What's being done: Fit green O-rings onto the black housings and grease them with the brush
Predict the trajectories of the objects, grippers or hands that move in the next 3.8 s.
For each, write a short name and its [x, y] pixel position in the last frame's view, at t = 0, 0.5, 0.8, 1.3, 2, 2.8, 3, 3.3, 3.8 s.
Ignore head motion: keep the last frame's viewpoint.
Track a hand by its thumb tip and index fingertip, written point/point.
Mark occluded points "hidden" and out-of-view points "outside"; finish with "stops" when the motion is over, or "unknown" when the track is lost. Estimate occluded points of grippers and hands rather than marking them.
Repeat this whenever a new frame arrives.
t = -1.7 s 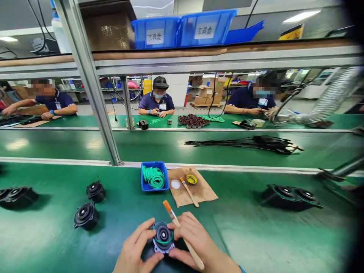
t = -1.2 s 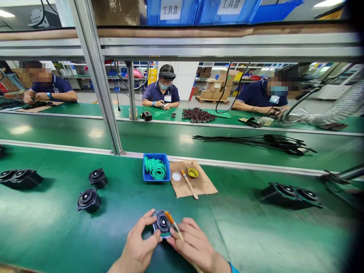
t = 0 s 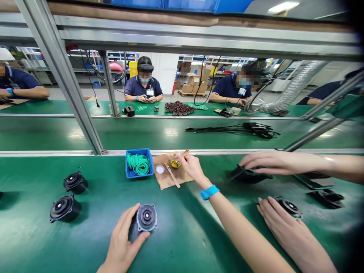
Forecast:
wooden-handled brush with orange bristles: [181, 156] [177, 157] [179, 154] [190, 161] [172, 209] [167, 207] [168, 213] [162, 226] [162, 222]
black round housing: [147, 218] [145, 217] [145, 217] [146, 218] [146, 218] [145, 228] [145, 232] [145, 237] [140, 232]
green O-ring: [147, 218] [145, 218] [145, 218] [146, 219] [147, 219] [146, 228] [146, 232] [146, 239] [145, 233]
left hand: [144, 229]/[138, 207] [144, 228]/[138, 206] [143, 228]/[138, 206] [144, 229]/[139, 205] [145, 230]/[140, 206] [143, 242]/[141, 214] [143, 246]/[142, 218] [143, 249]/[144, 225] [140, 237]/[139, 225]
right hand: [178, 154]/[179, 165] [174, 157]/[176, 157] [173, 154]/[174, 152] [186, 158]/[182, 166] [170, 201]/[170, 212] [165, 209]/[165, 220] [164, 218]/[160, 224] [160, 232]/[154, 240] [160, 222]/[159, 232]

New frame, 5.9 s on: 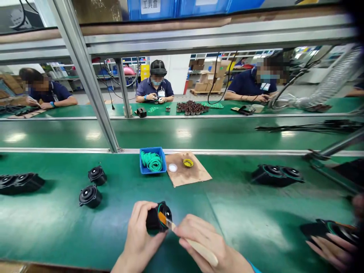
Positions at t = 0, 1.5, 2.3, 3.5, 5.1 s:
wooden-handled brush with orange bristles: [187, 238] [190, 225] [186, 203] [163, 232] hidden
black round housing: [159, 218] [160, 220] [161, 221] [159, 215] [249, 171]
green O-ring: [163, 216] [161, 220] [161, 220] [160, 215] [258, 170]
left hand: [159, 225]/[158, 209] [161, 232]/[152, 213] [163, 233]/[155, 215] [162, 227]/[155, 213] [256, 179]/[249, 166]
right hand: [185, 239]/[176, 239] [189, 225]/[183, 232] [184, 203]/[183, 213] [161, 237]/[158, 239] unknown

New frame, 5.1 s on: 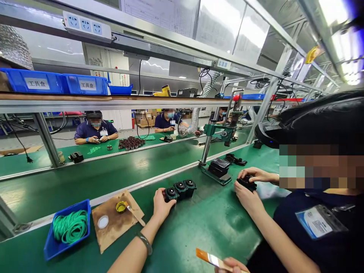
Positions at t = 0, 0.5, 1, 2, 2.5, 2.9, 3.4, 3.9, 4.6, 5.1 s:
wooden-handled brush with orange bristles: hidden hidden hidden [67, 265] outside outside [96, 239] [108, 210] stops
left hand: [173, 202]/[167, 191] [177, 214]/[163, 189] outside outside outside outside outside outside outside outside

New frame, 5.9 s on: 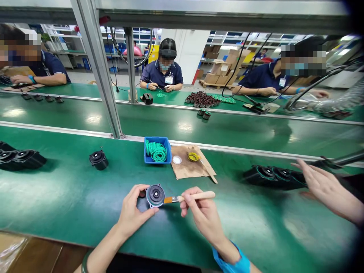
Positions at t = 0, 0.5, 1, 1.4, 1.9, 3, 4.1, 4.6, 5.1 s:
wooden-handled brush with orange bristles: [189, 197] [186, 187] [175, 179] [170, 177] [163, 199] [183, 232] outside hidden hidden
black round housing: [155, 196] [156, 196] [157, 198] [160, 202] [160, 204] [156, 200] [250, 177] [242, 169] [249, 174]
green O-ring: [155, 196] [156, 197] [158, 199] [160, 201] [162, 205] [156, 201] [256, 177] [247, 167] [254, 171]
left hand: [155, 206]/[150, 189] [156, 206]/[152, 188] [156, 209]/[144, 183] [157, 214]/[144, 185] [159, 215]/[148, 186] [156, 215]/[143, 186] [252, 179]/[262, 160] [244, 180]/[243, 149] [137, 151]/[143, 142]
right hand: [185, 194]/[183, 203] [180, 186]/[178, 197] [171, 180]/[167, 188] [167, 180]/[169, 190] [159, 204]/[161, 209] [181, 246]/[186, 241] outside unknown

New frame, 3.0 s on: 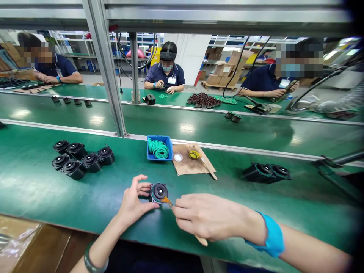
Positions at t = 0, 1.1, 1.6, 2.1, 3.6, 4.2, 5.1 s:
wooden-handled brush with orange bristles: [183, 220] outside hidden hidden [174, 170] [182, 188] [192, 149]
black round housing: [158, 193] [249, 174] [242, 167] [249, 172] stops
black round housing: [106, 156] [106, 156] [106, 156] [106, 156] [161, 185] [164, 185] [163, 186]
green O-ring: [159, 193] [255, 173] [247, 165] [253, 169] stops
left hand: [159, 206]/[146, 179] [250, 175]/[260, 157] [243, 177]/[243, 148] [141, 148]/[146, 139] [163, 196]/[158, 179] [159, 191]/[161, 190] [163, 195]/[159, 177]
right hand: [182, 231]/[186, 228] outside unknown

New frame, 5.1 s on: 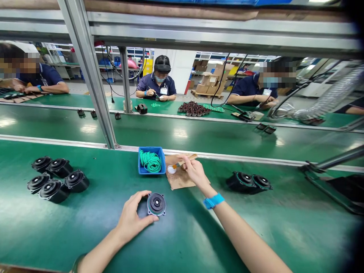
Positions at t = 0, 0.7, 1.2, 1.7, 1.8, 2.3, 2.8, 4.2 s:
wooden-handled brush with orange bristles: [184, 162] [197, 158] [207, 161] [184, 200] [183, 200] [182, 189] [170, 182] [167, 233]
right hand: [186, 154]/[178, 159] [195, 153]/[194, 159] [208, 157]/[202, 162] [183, 193]/[180, 201] [182, 194]/[180, 202] [177, 187]/[175, 192] [167, 181]/[166, 191] [166, 232]/[168, 241]

